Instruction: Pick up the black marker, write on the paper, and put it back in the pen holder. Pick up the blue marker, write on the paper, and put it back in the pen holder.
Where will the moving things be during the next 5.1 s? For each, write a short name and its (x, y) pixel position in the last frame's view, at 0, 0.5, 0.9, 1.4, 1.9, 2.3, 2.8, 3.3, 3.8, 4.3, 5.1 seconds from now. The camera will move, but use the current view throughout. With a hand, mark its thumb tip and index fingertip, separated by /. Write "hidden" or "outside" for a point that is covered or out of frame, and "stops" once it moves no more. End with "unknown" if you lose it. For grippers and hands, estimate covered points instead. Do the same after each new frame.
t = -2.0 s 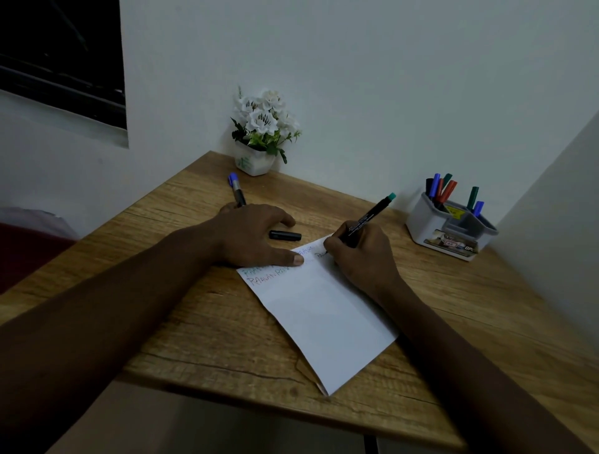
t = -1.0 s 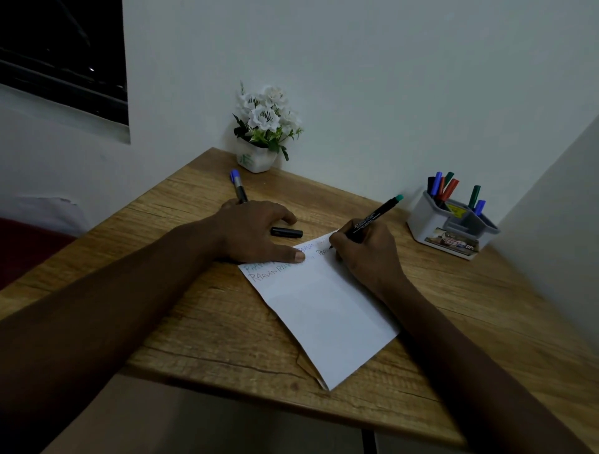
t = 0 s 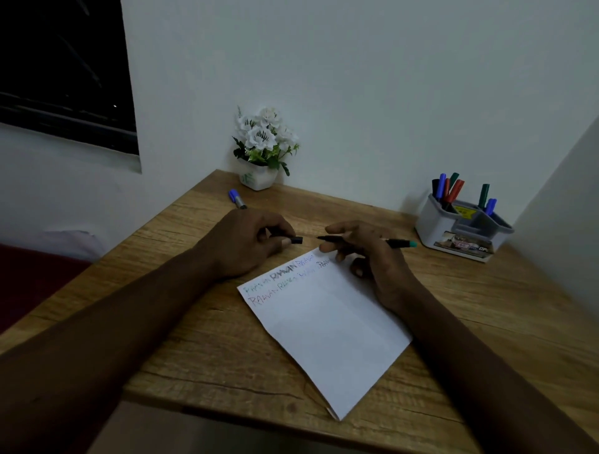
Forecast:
black marker with green end: (368, 242) (358, 244) (347, 242) (350, 239) (361, 235) (382, 230) (525, 193) (521, 193) (496, 214) stops
black marker cap: (288, 239) (294, 240) (300, 242) (304, 240) (322, 231) (390, 212) (559, 167) (541, 165) (500, 204) stops
blue marker cap: (234, 196) (234, 196) (234, 196) (234, 196) (234, 196) (234, 196) (234, 196) (234, 196) (234, 196) (234, 196) (222, 187)
white sheet of paper: (327, 324) (327, 324) (327, 324) (327, 324) (327, 324) (335, 312) (340, 308) (313, 312) stops
left hand: (288, 240)/(296, 234) (291, 241)/(302, 235) (298, 243)/(310, 236) (300, 241)/(313, 234) (312, 249)/(312, 227) (309, 272)/(319, 256) (332, 266)/(340, 251) (338, 266)/(342, 255) (334, 268)/(337, 252) (290, 276)/(297, 250) (261, 266)/(270, 245)
right hand: (348, 234)/(331, 234) (334, 241)/(328, 241) (323, 241)/(330, 247) (320, 238)/(331, 252) (340, 224)/(334, 232) (396, 207)/(371, 217) (523, 189)/(589, 149) (516, 195)/(546, 155) (480, 206)/(509, 185) (346, 239)/(343, 227) (241, 204)/(243, 182)

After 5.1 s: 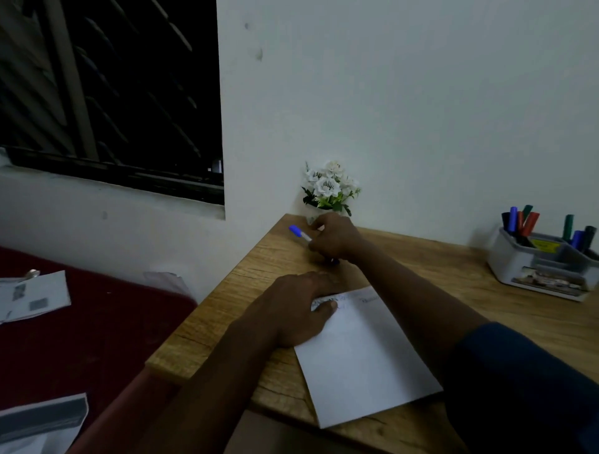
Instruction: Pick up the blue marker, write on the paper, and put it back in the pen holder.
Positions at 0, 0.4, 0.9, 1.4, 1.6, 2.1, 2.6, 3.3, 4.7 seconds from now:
blue marker with black barrel: (312, 242) (391, 272) (372, 301) (380, 303) (383, 303) (391, 305) (390, 299) (432, 275) (408, 267)
blue marker cap: (296, 230) (368, 251) (354, 295) (355, 300) (353, 298) (330, 260) (333, 265) (337, 270) (337, 270)
white sheet of paper: (360, 352) (360, 352) (360, 352) (360, 352) (360, 352) (360, 352) (360, 352) (373, 345) (376, 357)
left hand: (338, 300)/(342, 282) (325, 294)/(341, 282) (345, 301)/(356, 284) (346, 303)/(353, 289) (339, 303)/(350, 287) (329, 270)/(329, 257) (359, 265)/(330, 254) (354, 281)/(328, 252) (365, 283)/(325, 249)
right hand: (313, 245)/(313, 226) (380, 258)/(375, 265) (373, 300)/(356, 283) (363, 299)/(352, 286) (362, 300)/(358, 292) (368, 304)/(375, 302) (366, 302)/(371, 297) (399, 256)/(391, 271) (379, 280)/(391, 288)

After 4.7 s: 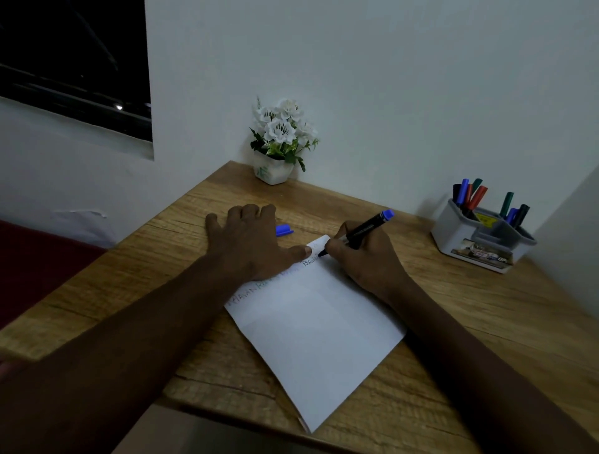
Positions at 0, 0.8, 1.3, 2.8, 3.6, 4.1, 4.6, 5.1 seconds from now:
blue marker with black barrel: (360, 231) (367, 229) (365, 228) (372, 227) (377, 229) (364, 234) (370, 234) (386, 217)
blue marker cap: (283, 230) (283, 230) (283, 230) (283, 230) (283, 224) (304, 228) (316, 231) (348, 205)
left hand: (312, 246)/(272, 205) (311, 246)/(272, 207) (311, 246)/(273, 210) (310, 246)/(272, 211) (287, 224)/(287, 219) (301, 230)/(312, 224) (310, 233)/(309, 233) (321, 239)/(319, 235)
right hand: (328, 243)/(340, 253) (334, 239)/(342, 247) (335, 239)/(342, 246) (340, 235)/(345, 244) (352, 223)/(345, 225) (341, 230)/(334, 227) (340, 227)/(339, 236) (379, 201)/(349, 203)

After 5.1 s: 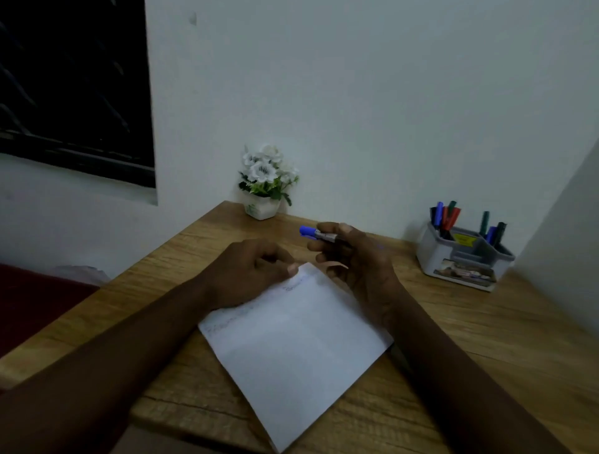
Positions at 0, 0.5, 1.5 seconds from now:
blue marker with black barrel: (338, 241) (451, 236) (526, 251)
blue marker cap: (309, 232) (472, 203) (531, 232)
left hand: (294, 265)/(294, 262) (308, 295)/(311, 276) (316, 276)/(306, 265)
right hand: (341, 227)/(318, 231) (453, 225)/(484, 190) (389, 284)/(386, 245)

